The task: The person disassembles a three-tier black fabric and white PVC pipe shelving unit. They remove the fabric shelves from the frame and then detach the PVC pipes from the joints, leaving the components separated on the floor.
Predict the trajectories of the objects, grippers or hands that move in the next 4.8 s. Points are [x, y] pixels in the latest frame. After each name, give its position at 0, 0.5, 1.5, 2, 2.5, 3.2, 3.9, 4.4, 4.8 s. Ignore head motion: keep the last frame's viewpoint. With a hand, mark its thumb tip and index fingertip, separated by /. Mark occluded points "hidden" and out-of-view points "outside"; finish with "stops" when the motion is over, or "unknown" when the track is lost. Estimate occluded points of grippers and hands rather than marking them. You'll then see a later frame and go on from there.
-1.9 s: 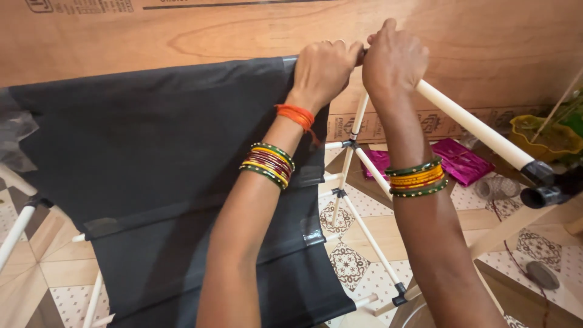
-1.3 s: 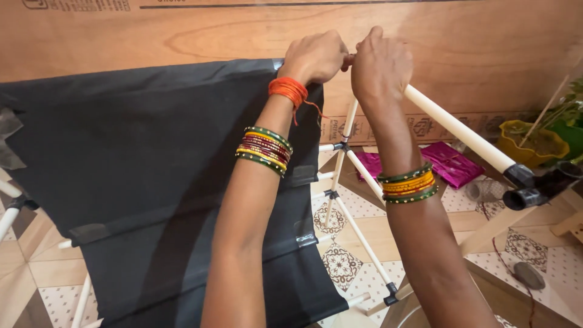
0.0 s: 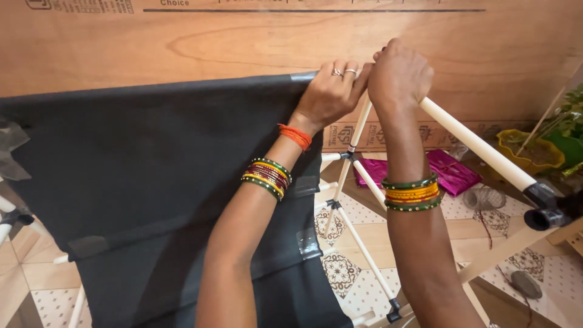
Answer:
black fabric shelf with rods: [164, 162] [164, 167] [195, 161] [220, 149] [235, 159] [227, 169] [229, 168] [241, 171] [257, 162]
white PVC pipe side frame: [5, 232] [5, 232] [5, 232] outside outside outside outside outside outside
white PVC pipe side frame: [396, 219] [396, 219] [372, 204] stops
left hand: [360, 74]/[361, 61] [348, 105]/[349, 100] [86, 127]/[46, 119] [11, 99]/[3, 93] [20, 88]/[34, 95] [25, 85]/[39, 92] [31, 84]/[40, 85] [33, 83]/[43, 87] [31, 87]/[41, 83]
right hand: [378, 52]/[388, 57] [380, 53]/[390, 51] [272, 91]/[272, 84] [288, 84]/[278, 72] [93, 98]/[73, 71] [77, 102]/[79, 96] [86, 105]/[72, 83] [111, 106]/[97, 86] [74, 101]/[73, 84]

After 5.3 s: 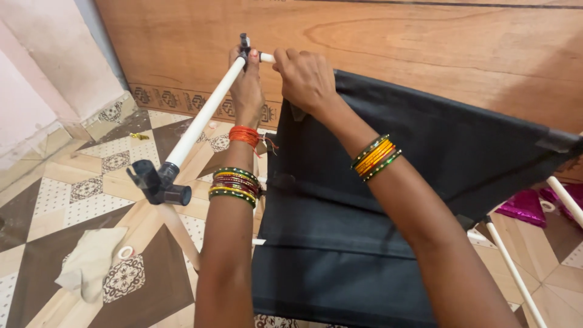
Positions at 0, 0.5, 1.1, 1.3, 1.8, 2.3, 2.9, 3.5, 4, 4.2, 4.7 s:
black fabric shelf with rods: [405, 150] [413, 150] [413, 148] [414, 148] [416, 151] [412, 149] [412, 155] [425, 153] [408, 192] [400, 213] [387, 240]
left hand: [253, 51]/[253, 52] [255, 49]/[257, 53] [257, 50]/[259, 56] [259, 51]/[259, 58] [256, 50]/[256, 55] [257, 51]/[256, 54] [259, 53]/[259, 58] [244, 51]/[246, 61] [242, 59]/[243, 67] [242, 80]/[227, 94] [260, 133]/[257, 136]
right hand: [275, 67]/[283, 64] [271, 65]/[287, 66] [273, 64]/[291, 67] [271, 60]/[289, 69] [277, 70]/[287, 68] [273, 66]/[288, 68] [275, 65]/[275, 75] [287, 86]/[286, 75] [284, 187]/[273, 172] [273, 226]/[262, 210] [275, 225]/[274, 215]

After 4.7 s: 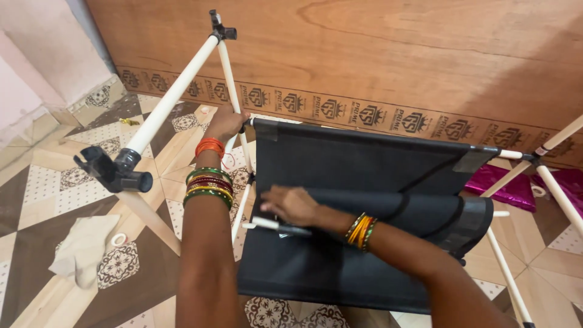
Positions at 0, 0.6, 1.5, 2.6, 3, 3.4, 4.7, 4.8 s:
black fabric shelf with rods: [378, 221] [374, 237] stops
black fabric shelf with rods: [364, 167] [371, 169] [371, 171] [346, 180] [345, 187] [336, 182] [330, 197] [329, 197]
white PVC pipe side frame: [211, 182] [208, 177] [212, 177] [246, 175] stops
white PVC pipe side frame: [565, 208] [565, 208] [565, 208] [571, 250] [559, 251] [557, 248] [538, 247] [539, 249]
left hand: [250, 114]/[246, 117] [248, 111]/[246, 115] [246, 107]/[237, 113] [471, 152]/[472, 139] [479, 158]/[480, 150] [471, 155]/[464, 158] [457, 227]/[454, 184] [430, 234]/[442, 179]
right hand: [265, 208]/[264, 198] [267, 129]/[269, 125] [259, 137]/[265, 132] [553, 117]/[575, 124] [535, 106]/[515, 132] [535, 103]/[520, 134] [525, 109]/[516, 124] [524, 110]/[517, 125]

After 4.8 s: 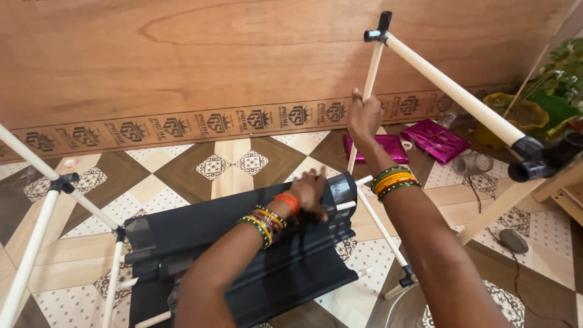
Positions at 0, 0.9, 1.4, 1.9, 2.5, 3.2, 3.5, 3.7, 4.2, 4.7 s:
black fabric shelf with rods: [260, 251] [205, 207] [184, 215] [210, 210] [237, 136] [263, 168] [259, 167] [264, 166] stops
black fabric shelf with rods: [223, 219] [205, 221] [183, 232] [195, 222] [220, 138] [235, 167] [233, 172] [205, 179] stops
black fabric shelf with rods: [264, 290] [264, 290] [264, 290] [264, 290] [264, 290] [264, 290] [264, 290] [264, 290] [241, 245] [245, 239]
white PVC pipe side frame: [32, 255] [32, 255] [32, 255] [32, 255] [32, 255] [32, 255] [32, 255] outside [25, 245] [41, 230]
white PVC pipe side frame: [396, 205] [390, 177] stops
left hand: [326, 219]/[321, 165] [276, 167]/[282, 160] [257, 181]/[258, 179] [262, 161]/[257, 148] [200, 159]/[203, 126] [226, 194]/[214, 196] [156, 189]/[148, 192] [125, 210]/[124, 211] [139, 211]/[142, 219] [146, 198]/[143, 207]
right hand: [355, 89]/[357, 101] [337, 99]/[360, 90] [290, 213]/[266, 185] [271, 140]/[255, 128] [304, 126]/[295, 115] [304, 163]/[308, 147] [273, 160]/[280, 152] [237, 197]/[233, 191] [239, 199]/[236, 189] [204, 196]/[200, 192]

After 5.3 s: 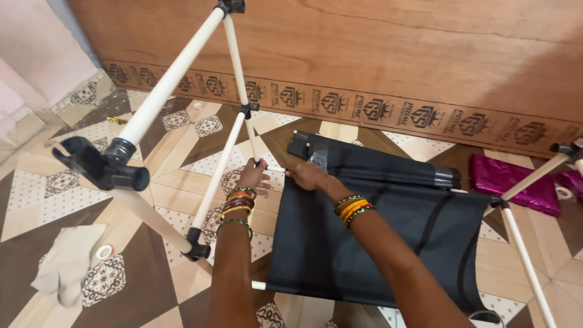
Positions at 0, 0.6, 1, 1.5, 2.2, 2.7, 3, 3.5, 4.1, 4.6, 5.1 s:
white PVC pipe side frame: [219, 171] [222, 172] [222, 180] [221, 189] [226, 169] [224, 186] [221, 174] [231, 138] [230, 160] [234, 181] [237, 161]
right hand: [288, 174]/[287, 170] [285, 175]/[286, 172] [275, 179]/[280, 172] [274, 171]/[284, 177] [277, 174]/[286, 172] [275, 175]/[282, 184] [281, 182]/[283, 182] [279, 182]/[286, 179] [284, 173]/[293, 173] [282, 170]/[292, 175] [282, 171]/[296, 178]

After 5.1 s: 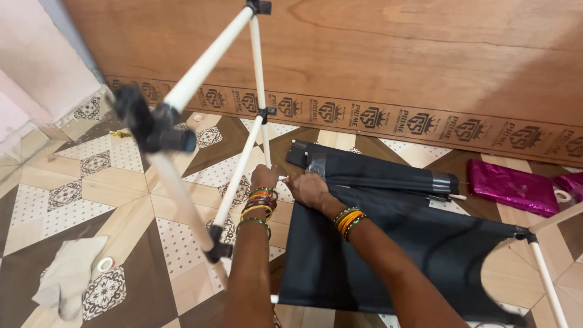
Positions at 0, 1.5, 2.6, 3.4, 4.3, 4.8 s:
black fabric shelf with rods: [387, 255] [388, 233] [405, 225] [412, 219] [406, 210] [388, 225]
white PVC pipe side frame: [240, 171] [237, 167] [279, 128] [279, 126] [266, 129] [227, 165]
left hand: [277, 166]/[269, 173] [303, 181]/[294, 176] [269, 219]/[272, 230] [272, 218]/[272, 232] [260, 226]/[261, 240] [236, 268]/[220, 261]
right hand: [284, 181]/[298, 187] [293, 301]/[271, 279] [284, 245]/[286, 243] [283, 240]/[298, 246] [296, 237]/[301, 231] [308, 202]/[305, 190]

